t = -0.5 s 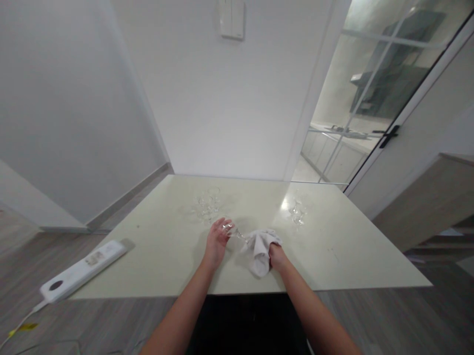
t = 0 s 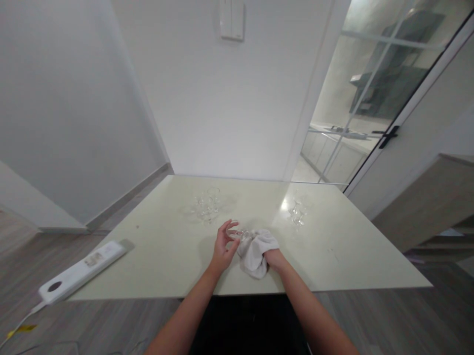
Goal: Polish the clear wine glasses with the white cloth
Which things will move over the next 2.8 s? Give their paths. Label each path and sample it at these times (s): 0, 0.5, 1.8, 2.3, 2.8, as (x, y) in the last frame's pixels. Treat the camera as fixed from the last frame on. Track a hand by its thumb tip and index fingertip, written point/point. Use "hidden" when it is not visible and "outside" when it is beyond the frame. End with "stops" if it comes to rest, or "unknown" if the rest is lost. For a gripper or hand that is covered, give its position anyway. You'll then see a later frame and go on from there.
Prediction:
white cloth: (258, 253) (257, 258) (260, 259) (262, 260) (269, 254)
clear wine glass: (242, 236) (239, 240) (243, 255) (246, 252) (258, 241)
left hand: (239, 238)/(231, 222) (235, 241)/(226, 223) (244, 241)/(245, 237) (246, 245)/(252, 236) (244, 242)/(249, 237)
right hand: (255, 239)/(250, 239) (252, 248)/(248, 242) (248, 249)/(243, 246) (247, 246)/(244, 248) (263, 239)/(261, 239)

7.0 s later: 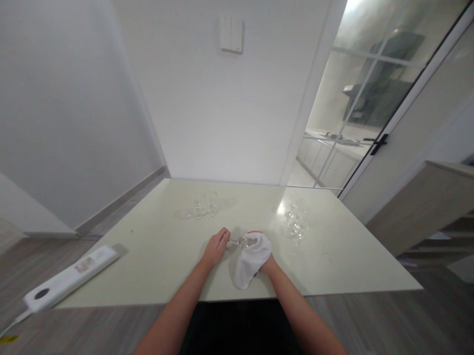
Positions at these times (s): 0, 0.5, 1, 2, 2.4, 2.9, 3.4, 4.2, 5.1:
clear wine glass: (244, 242) (244, 241) (241, 244) (241, 243) (241, 244) (241, 244) (242, 244) (243, 257) (245, 255)

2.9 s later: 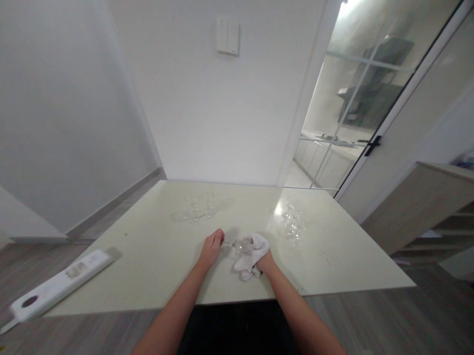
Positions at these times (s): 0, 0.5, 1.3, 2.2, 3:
clear wine glass: (238, 246) (239, 246) (240, 258) stops
right hand: (246, 246)/(244, 243) (245, 247)/(244, 243) (240, 258)/(237, 251) (245, 257)/(242, 247) unknown

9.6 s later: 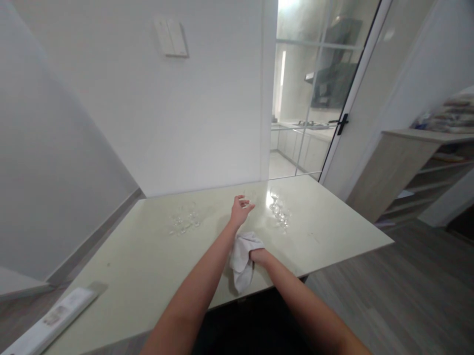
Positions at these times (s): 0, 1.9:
clear wine glass: (245, 201) (268, 200)
left hand: (254, 205)/(244, 198) (267, 202)/(259, 195)

